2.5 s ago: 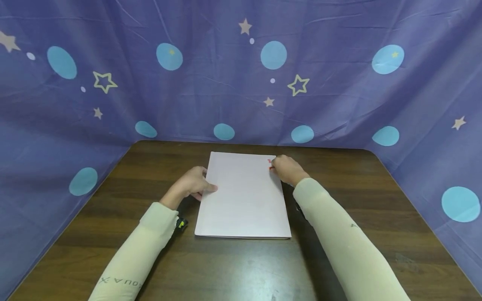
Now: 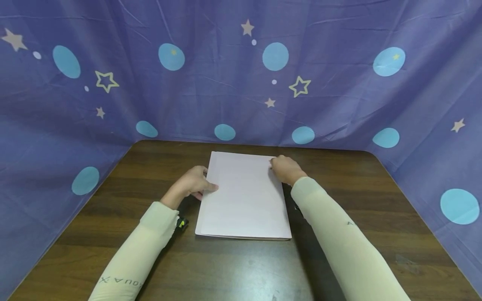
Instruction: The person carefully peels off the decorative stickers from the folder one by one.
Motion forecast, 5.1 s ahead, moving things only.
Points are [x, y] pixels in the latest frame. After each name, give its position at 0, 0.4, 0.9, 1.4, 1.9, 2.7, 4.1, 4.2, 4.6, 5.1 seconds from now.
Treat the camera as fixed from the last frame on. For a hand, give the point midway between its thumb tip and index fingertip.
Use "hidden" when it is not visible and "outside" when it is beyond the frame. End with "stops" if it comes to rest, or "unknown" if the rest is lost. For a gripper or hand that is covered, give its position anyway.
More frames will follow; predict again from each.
right hand: [267, 168] [271, 167] [284, 166] [291, 174] [289, 173] [267, 165] [266, 163] [265, 162] [261, 160] [266, 158]

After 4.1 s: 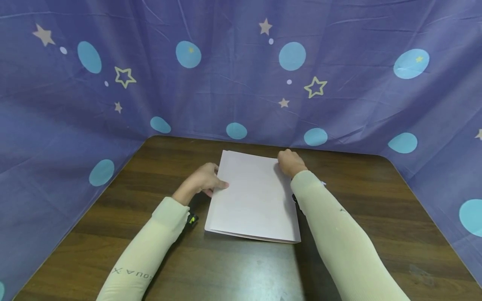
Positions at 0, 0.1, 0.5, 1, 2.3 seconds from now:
right hand: [277, 163] [277, 163] [273, 160] [277, 158] [310, 172]

